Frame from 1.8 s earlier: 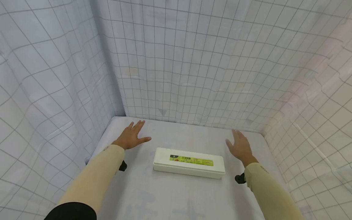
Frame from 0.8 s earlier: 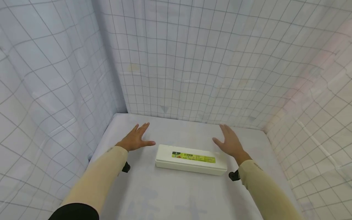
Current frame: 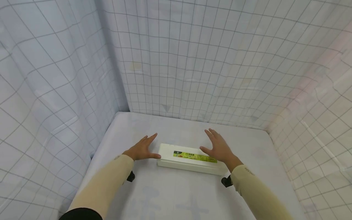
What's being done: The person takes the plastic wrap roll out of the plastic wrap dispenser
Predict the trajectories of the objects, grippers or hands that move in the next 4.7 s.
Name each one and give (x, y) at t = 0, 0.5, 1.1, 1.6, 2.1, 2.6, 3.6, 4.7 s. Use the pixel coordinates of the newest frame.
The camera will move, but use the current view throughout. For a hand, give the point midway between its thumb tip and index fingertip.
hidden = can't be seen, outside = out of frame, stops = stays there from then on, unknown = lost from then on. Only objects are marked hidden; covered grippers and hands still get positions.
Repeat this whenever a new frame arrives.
left hand: (153, 145) (154, 152) (156, 156) (160, 157) stops
right hand: (197, 139) (188, 147) (182, 157) stops

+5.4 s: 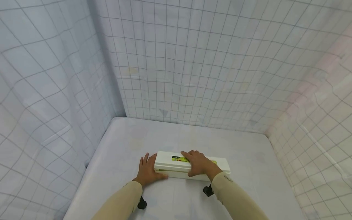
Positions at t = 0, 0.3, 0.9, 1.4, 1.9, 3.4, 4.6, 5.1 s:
white dispenser lid with green label: (193, 162) (192, 162) (192, 161) (191, 160) (192, 160) (202, 156) (217, 156) (224, 156)
right hand: (180, 162) (179, 162) (178, 162) (176, 160) (178, 159) (187, 155) (201, 154) (209, 154)

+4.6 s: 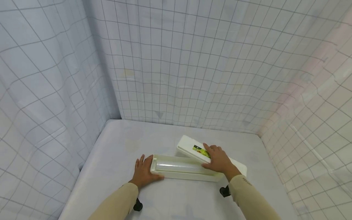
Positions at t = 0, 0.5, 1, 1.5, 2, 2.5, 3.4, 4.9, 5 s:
white dispenser lid with green label: (212, 156) (219, 156) (226, 157) (235, 159) (245, 165) (252, 172) (261, 181) (263, 185) (263, 185)
right hand: (197, 154) (204, 154) (212, 154) (220, 155) (232, 160) (240, 166) (250, 178) (252, 184) (252, 184)

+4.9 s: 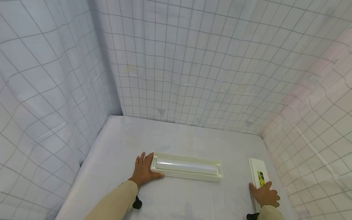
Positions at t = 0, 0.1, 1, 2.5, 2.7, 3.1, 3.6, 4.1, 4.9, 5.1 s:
right hand: (253, 185) (253, 185) (251, 162) (211, 152) (207, 155) (200, 163) (198, 165) (195, 166) (191, 168) (191, 169)

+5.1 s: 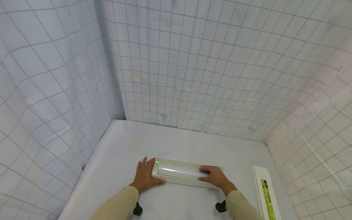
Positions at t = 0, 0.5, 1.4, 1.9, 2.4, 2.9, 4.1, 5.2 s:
plastic wrap roll: (188, 172) (187, 173) (188, 172) (188, 171) (190, 170) (195, 164) (211, 155) (227, 158)
right hand: (192, 174) (192, 176) (192, 175) (192, 174) (196, 172) (202, 167) (215, 160) (229, 166)

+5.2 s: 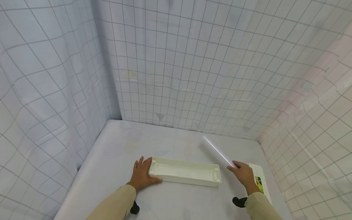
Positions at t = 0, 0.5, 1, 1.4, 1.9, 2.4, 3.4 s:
plastic wrap roll: (222, 156) (228, 159) (234, 162) (237, 163) (238, 165) stops
right hand: (225, 164) (230, 167) (235, 171) (238, 173) (237, 174) (236, 175) (235, 169)

